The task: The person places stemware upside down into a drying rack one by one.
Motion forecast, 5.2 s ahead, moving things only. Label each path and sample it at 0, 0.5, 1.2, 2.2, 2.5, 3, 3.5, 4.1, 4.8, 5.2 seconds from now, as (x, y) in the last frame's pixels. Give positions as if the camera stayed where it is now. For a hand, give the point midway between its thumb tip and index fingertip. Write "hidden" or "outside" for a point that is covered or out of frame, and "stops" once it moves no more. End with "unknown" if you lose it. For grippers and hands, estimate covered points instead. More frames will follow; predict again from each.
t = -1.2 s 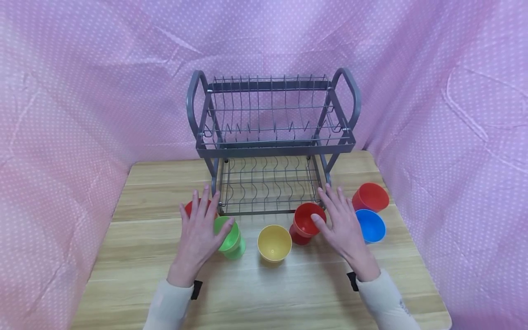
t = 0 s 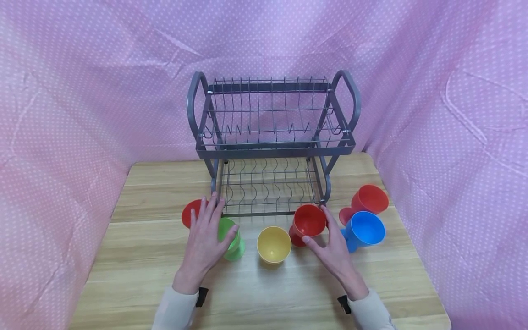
red plastic goblet: (308, 224) (308, 224) (310, 223) (313, 208) (309, 206) (298, 205) (287, 207) (285, 210) (281, 214) (279, 212)
left hand: (227, 214) (229, 215) (232, 214) (241, 210) (244, 208) (245, 205) (247, 206) (253, 208) (260, 213) (259, 212)
right hand: (311, 223) (312, 226) (310, 227) (312, 210) (309, 208) (296, 208) (285, 212) (272, 218) (266, 222) (267, 222)

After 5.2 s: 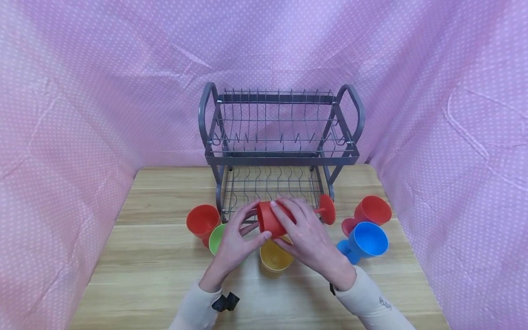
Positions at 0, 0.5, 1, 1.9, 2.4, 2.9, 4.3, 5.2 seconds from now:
red plastic goblet: (283, 217) (282, 213) (280, 212) (281, 209) (282, 207) (285, 206) (297, 204) (317, 193)
left hand: (263, 217) (258, 216) (255, 215) (252, 213) (253, 212) (257, 211) (257, 209) (222, 178)
right hand: (270, 227) (289, 220) (315, 211) (325, 206) (314, 209) (301, 209) (305, 202) (326, 191)

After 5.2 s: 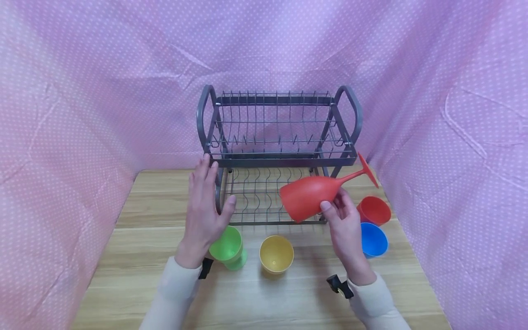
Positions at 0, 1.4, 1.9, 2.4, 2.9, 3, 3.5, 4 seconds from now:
red plastic goblet: (316, 194) (352, 135) (351, 113) (345, 95) (331, 100) (328, 102) (321, 108) (319, 110)
right hand: (325, 192) (363, 131) (360, 107) (349, 90) (333, 93) (331, 95) (326, 101) (324, 101)

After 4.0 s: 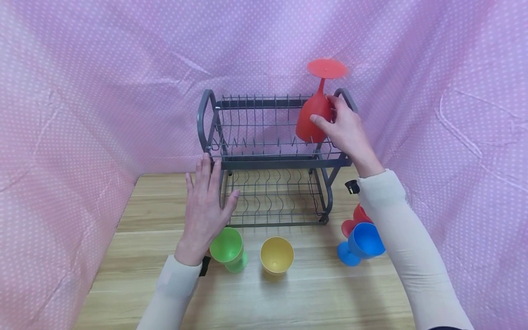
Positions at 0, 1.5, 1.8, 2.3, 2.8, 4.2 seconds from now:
left hand: (223, 176) (241, 202) (247, 208) (262, 223) (284, 240) (291, 261)
right hand: (321, 104) (338, 171) (324, 189) (307, 212) (312, 216) (315, 218)

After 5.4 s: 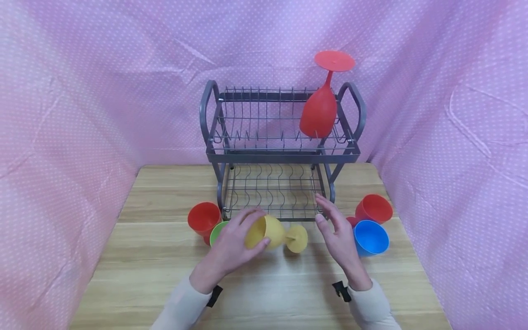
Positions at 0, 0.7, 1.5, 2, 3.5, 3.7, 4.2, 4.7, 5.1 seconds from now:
yellow plastic goblet: (268, 234) (267, 220) (267, 213) (271, 210) (279, 206) (281, 205) (285, 202) (295, 193) (301, 186)
left hand: (266, 229) (246, 216) (239, 210) (244, 208) (254, 210) (255, 209) (250, 207) (235, 200) (224, 187)
right hand: (315, 208) (318, 204) (320, 204) (312, 204) (294, 202) (294, 201) (296, 200) (307, 190) (312, 183)

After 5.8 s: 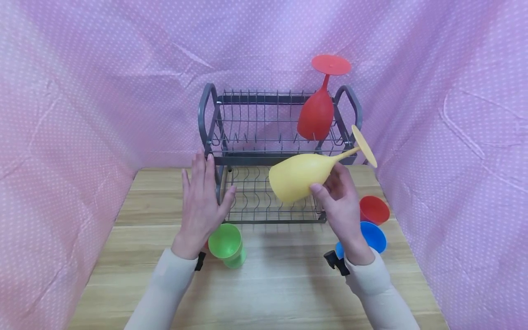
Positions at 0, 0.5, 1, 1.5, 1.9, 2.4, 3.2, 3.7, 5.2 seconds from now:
yellow plastic goblet: (307, 173) (315, 155) (313, 131) (306, 114) (298, 104) (289, 96) (281, 103) (277, 107) (277, 110)
right hand: (318, 172) (326, 153) (323, 127) (313, 110) (304, 99) (293, 91) (283, 95) (277, 100) (291, 101)

